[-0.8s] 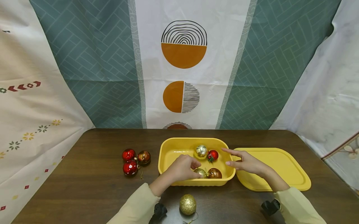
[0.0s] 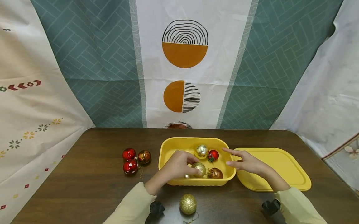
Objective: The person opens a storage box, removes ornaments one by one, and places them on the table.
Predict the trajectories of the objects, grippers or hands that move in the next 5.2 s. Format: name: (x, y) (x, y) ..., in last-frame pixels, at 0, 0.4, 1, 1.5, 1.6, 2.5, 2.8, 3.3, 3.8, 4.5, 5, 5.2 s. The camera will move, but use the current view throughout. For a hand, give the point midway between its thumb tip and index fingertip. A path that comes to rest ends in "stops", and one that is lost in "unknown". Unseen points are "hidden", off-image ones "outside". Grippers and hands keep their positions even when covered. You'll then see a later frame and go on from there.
gold glitter ball ornament: (198, 170) (187, 163) (169, 178) (164, 192) (164, 194) (167, 199) (168, 201) (170, 201) (172, 203) stops
left hand: (199, 169) (186, 162) (167, 176) (162, 189) (163, 190) (167, 196) (167, 199) (168, 199) (169, 195) (190, 169) (203, 170) (203, 171)

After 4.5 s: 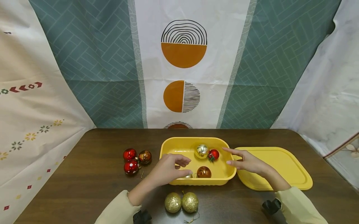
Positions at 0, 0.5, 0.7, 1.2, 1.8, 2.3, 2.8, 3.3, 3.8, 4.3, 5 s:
shiny copper ball ornament: (204, 173) (204, 173) (204, 173) (204, 173) (183, 158) (146, 152) (119, 160) (111, 166) (110, 167) (110, 168) (98, 174)
left hand: (190, 168) (203, 169) (203, 171) (203, 173) (180, 157) (141, 151) (115, 158) (106, 166) (105, 167) (105, 164) (160, 155)

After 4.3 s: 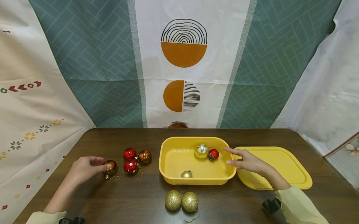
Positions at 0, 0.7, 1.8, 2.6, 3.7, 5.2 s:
shiny copper ball ornament: (109, 167) (98, 175) stops
small matte gold ball ornament: (187, 175) (187, 175) (187, 175) (166, 162) (111, 177) (112, 183)
left hand: (104, 164) (160, 155) (187, 175) (166, 162) (110, 177) (109, 184)

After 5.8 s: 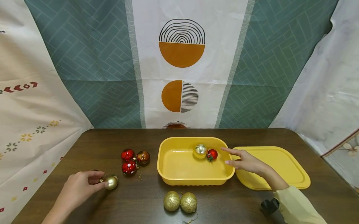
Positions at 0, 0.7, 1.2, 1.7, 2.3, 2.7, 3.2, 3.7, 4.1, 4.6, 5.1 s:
large shiny gold ball ornament: (200, 151) (200, 151) (200, 151) (200, 151) (200, 151) (200, 151) (203, 154) (205, 156) (205, 153) (199, 143) (161, 145)
left hand: (106, 180) (152, 157) (187, 149) (201, 145) (204, 142) (198, 147) (201, 154) (203, 156) (204, 154) (198, 144) (158, 146)

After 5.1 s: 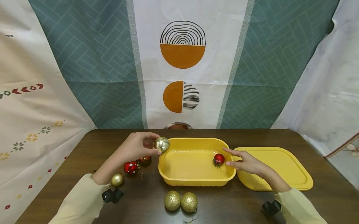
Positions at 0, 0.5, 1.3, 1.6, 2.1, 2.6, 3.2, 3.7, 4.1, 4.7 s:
large shiny gold ball ornament: (162, 145) (120, 161) (101, 188) stops
left hand: (159, 146) (115, 161) (94, 188) (94, 190) (94, 190) (94, 188) (97, 180) (148, 160) (185, 154) (211, 156)

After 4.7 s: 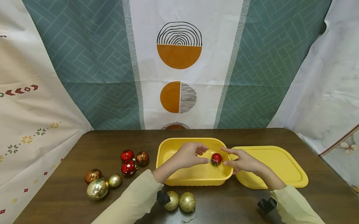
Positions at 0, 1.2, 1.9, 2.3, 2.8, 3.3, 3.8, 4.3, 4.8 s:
matte red ball ornament: (217, 159) (216, 159) (214, 162) (214, 169) (213, 173) (212, 160) (182, 149) (132, 167) (119, 185)
left hand: (208, 155) (215, 154) (214, 161) (214, 170) (214, 174) (211, 160) (181, 151) (131, 170) (118, 186)

